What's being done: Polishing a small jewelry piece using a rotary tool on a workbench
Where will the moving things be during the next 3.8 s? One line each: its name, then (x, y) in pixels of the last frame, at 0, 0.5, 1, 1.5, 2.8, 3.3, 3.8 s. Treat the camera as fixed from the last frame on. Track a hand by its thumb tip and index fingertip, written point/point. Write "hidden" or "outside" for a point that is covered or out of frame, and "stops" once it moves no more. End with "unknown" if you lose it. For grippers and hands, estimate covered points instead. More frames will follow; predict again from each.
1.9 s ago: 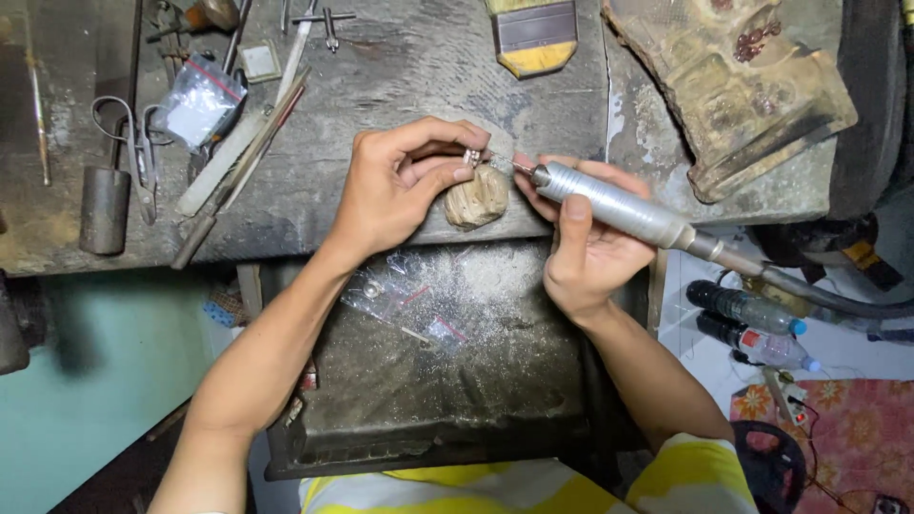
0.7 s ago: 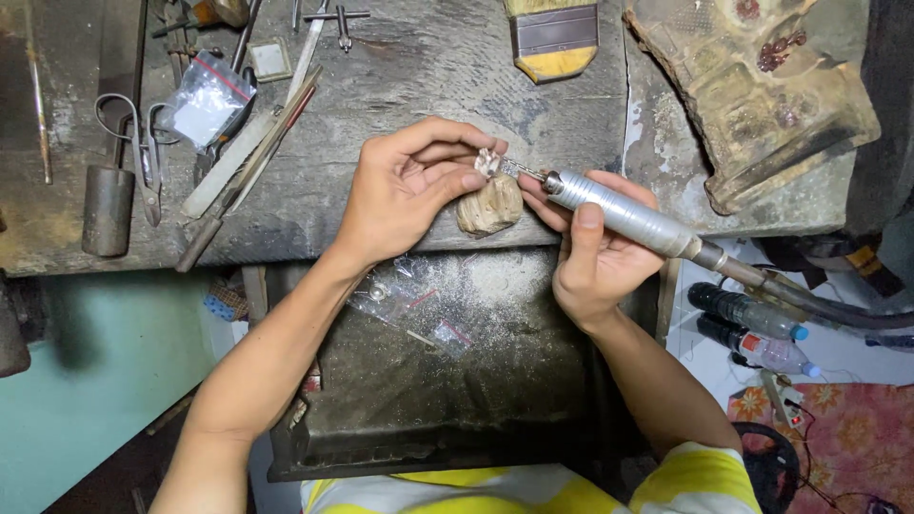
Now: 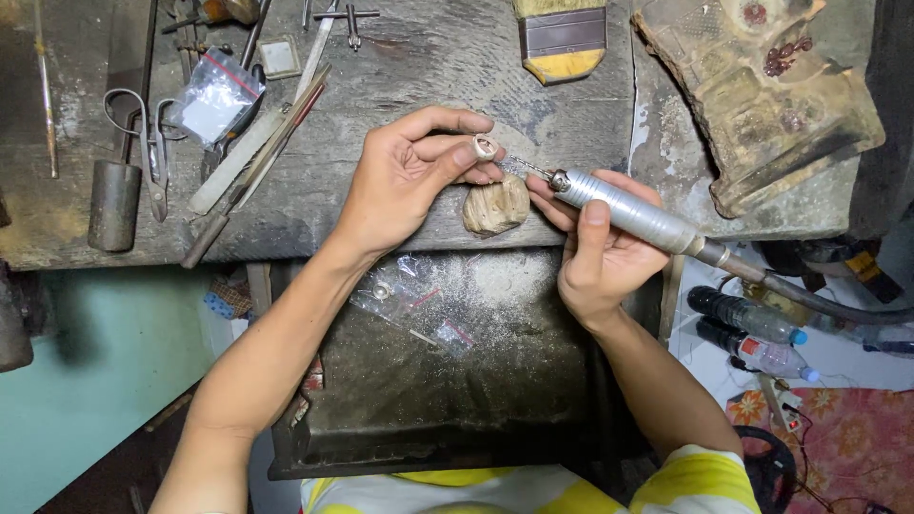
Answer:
small silver ring: (484, 147) (494, 168) (505, 177) (507, 176) (503, 174) (493, 168) (480, 144)
silver rotary tool handpiece: (627, 211) (637, 208) (637, 218) (630, 206) (656, 219) (657, 200) (650, 198)
left hand: (478, 152)/(487, 129) (489, 174)/(508, 150) (496, 182)/(504, 175) (500, 182)/(495, 183) (498, 181)/(496, 176) (492, 176)/(506, 151) (473, 144)/(485, 116)
right hand: (594, 200)/(605, 180) (598, 199)/(631, 188) (589, 202)/(620, 190) (558, 188)/(593, 180) (572, 189)/(594, 174) (587, 179)/(608, 156) (591, 177)/(610, 154)

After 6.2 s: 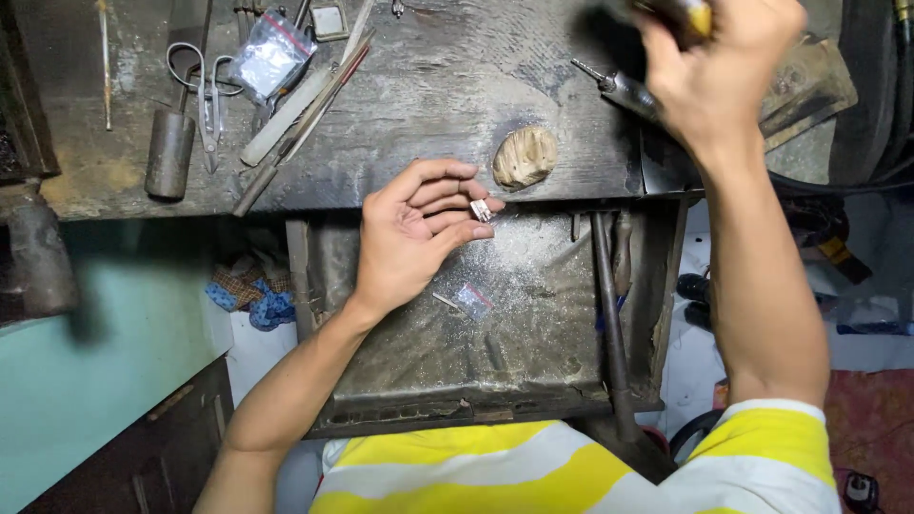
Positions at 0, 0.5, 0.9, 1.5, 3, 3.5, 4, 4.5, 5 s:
small silver ring: (480, 210) (497, 222) (509, 256) (474, 269) (487, 229) (480, 212) (474, 197) (477, 196) (495, 193)
wide brush with yellow handle: hidden (632, 71) (598, 127) (611, 191) (545, 240) (658, 111) outside outside outside
left hand: (489, 229)/(470, 178) (498, 239)/(498, 202) (513, 271)/(521, 242) (474, 281)/(482, 258) (490, 241)/(487, 217) (482, 219)/(469, 207) (483, 212)/(460, 189) (485, 208)/(462, 188) (496, 201)/(490, 191)

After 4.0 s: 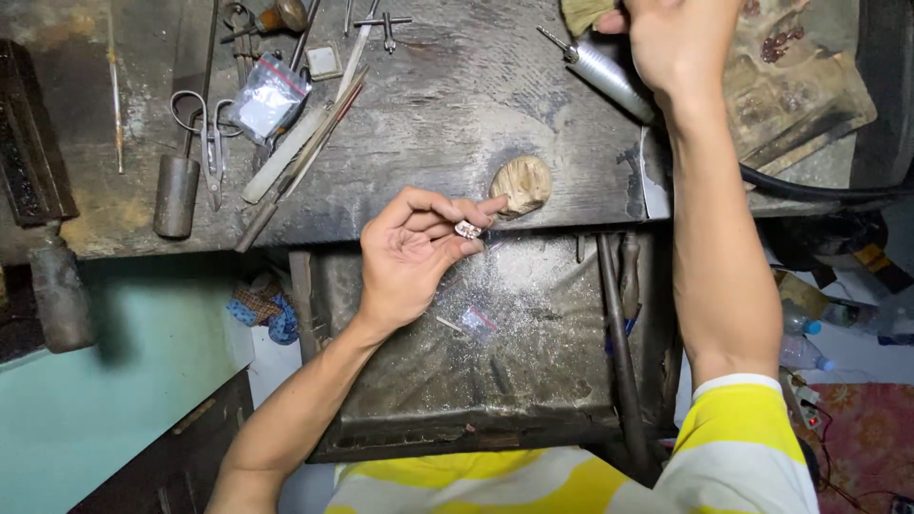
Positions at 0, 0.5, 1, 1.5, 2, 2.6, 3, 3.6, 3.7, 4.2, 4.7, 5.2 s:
small silver ring: (467, 230) (471, 228) (488, 225) (500, 229) (502, 230) (501, 233) (501, 231) (499, 233) (497, 234) (495, 239) (492, 240) (485, 228)
wide brush with yellow handle: (588, 14) (614, 5) stops
left hand: (477, 245)/(452, 223) (479, 239)/(455, 222) (489, 233)/(483, 223) (491, 237)/(491, 208) (494, 236)/(497, 218) (496, 236)/(497, 222) (494, 237)/(497, 219) (496, 240)/(496, 216) (500, 242)/(497, 218) (501, 250)/(492, 222) (501, 252)/(495, 224) (481, 229)/(491, 210)
right hand: outside (645, 61)/(685, 29) (503, 235)/(508, 224) (507, 233)/(510, 221) (511, 234)/(514, 224) (509, 234)/(513, 226) (509, 235)/(513, 227) (508, 240)/(510, 227) (507, 240)/(509, 228) (508, 242)/(504, 232) (506, 246)/(506, 232) (537, 216)/(547, 204)

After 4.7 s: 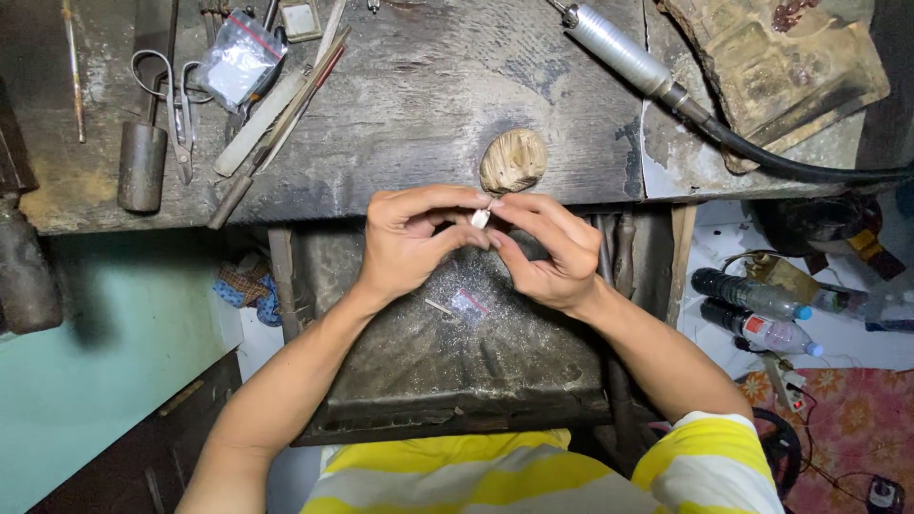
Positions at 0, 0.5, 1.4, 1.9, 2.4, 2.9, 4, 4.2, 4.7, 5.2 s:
small silver ring: (480, 218) (473, 205) (471, 201) (470, 192) (458, 192) (517, 125) (524, 127) stops
silver rotary tool handpiece: (618, 50) (618, 50) (618, 50) (618, 50) (659, 152) (732, 319) (665, 163) (656, 155) (646, 153) (636, 156)
left hand: (489, 232)/(483, 201) (468, 207)/(479, 186) (465, 202)/(472, 183) (466, 206)/(462, 188) (463, 214)/(445, 191) (518, 137)/(523, 109) (516, 138)/(518, 130) (515, 137)/(510, 133) (519, 133)/(497, 137) (518, 134)/(494, 135)
right hand: (495, 225)/(495, 210) (527, 193)/(538, 180) (524, 198)/(529, 183) (595, 90)/(645, 30) (658, 145)/(666, 135) (691, 309)/(797, 307) (625, 157)/(698, 144) (615, 147)/(685, 139) (605, 144)/(678, 137) (584, 146)/(675, 137)

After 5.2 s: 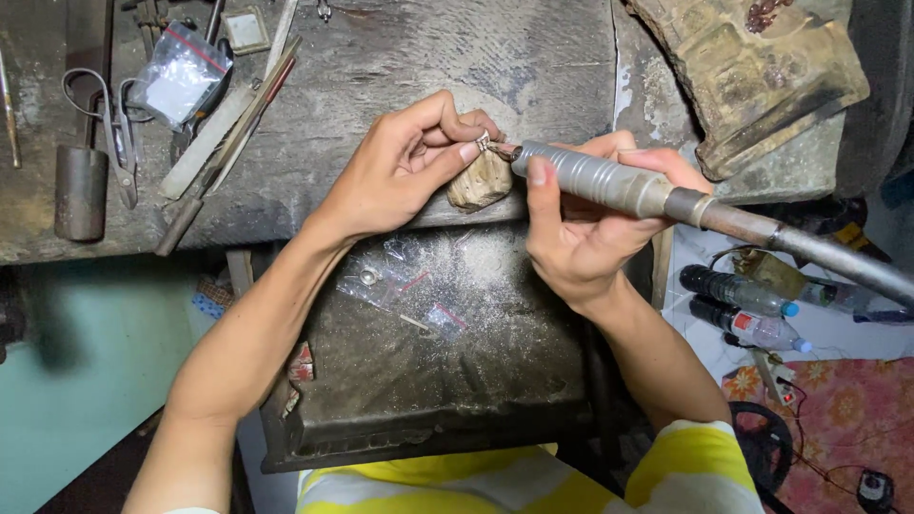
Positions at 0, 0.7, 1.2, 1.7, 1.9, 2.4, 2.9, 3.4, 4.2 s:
silver rotary tool handpiece: (593, 178) (587, 178) (587, 176) (587, 172) (583, 176) (588, 173) (646, 180) (650, 182) (602, 173)
right hand: (541, 166)/(635, 156) (517, 159)/(549, 141) (515, 159)/(546, 144) (512, 157)/(541, 142) (510, 155)/(539, 144) (513, 157)/(540, 141) (593, 163)/(635, 140) (603, 173)/(681, 154) (565, 161)/(605, 144)

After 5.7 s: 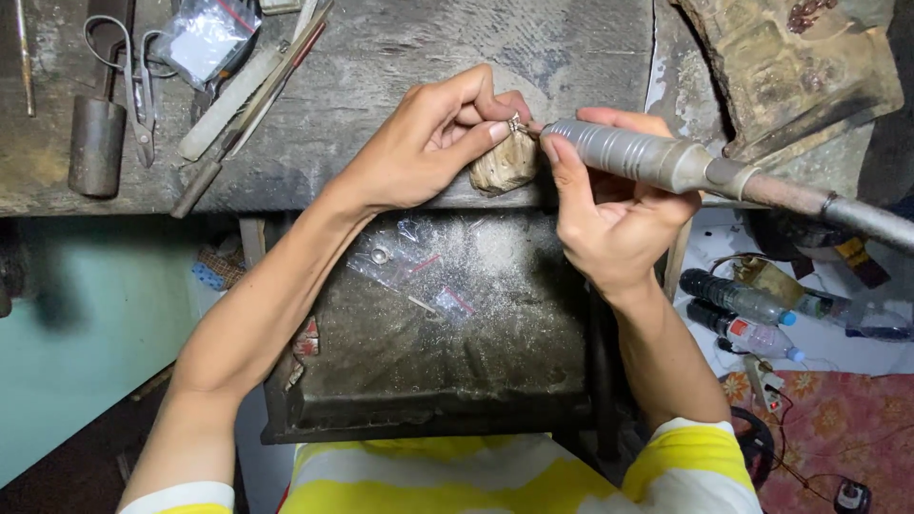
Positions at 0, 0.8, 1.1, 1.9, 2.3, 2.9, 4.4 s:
silver rotary tool handpiece: (626, 153) (654, 189) (655, 182) (656, 175) (651, 165) (644, 159) (644, 171)
left hand: (508, 130)/(482, 131) (504, 123)/(499, 121) (506, 116)/(508, 110) (508, 113)/(510, 108) (511, 125)/(513, 115) (512, 127)/(489, 130) (513, 125)/(490, 127)
right hand: (555, 142)/(594, 126) (597, 162)/(640, 147) (604, 163)/(638, 146) (605, 155)/(632, 137) (601, 150)/(619, 133) (571, 138)/(611, 126) (562, 145)/(596, 125)

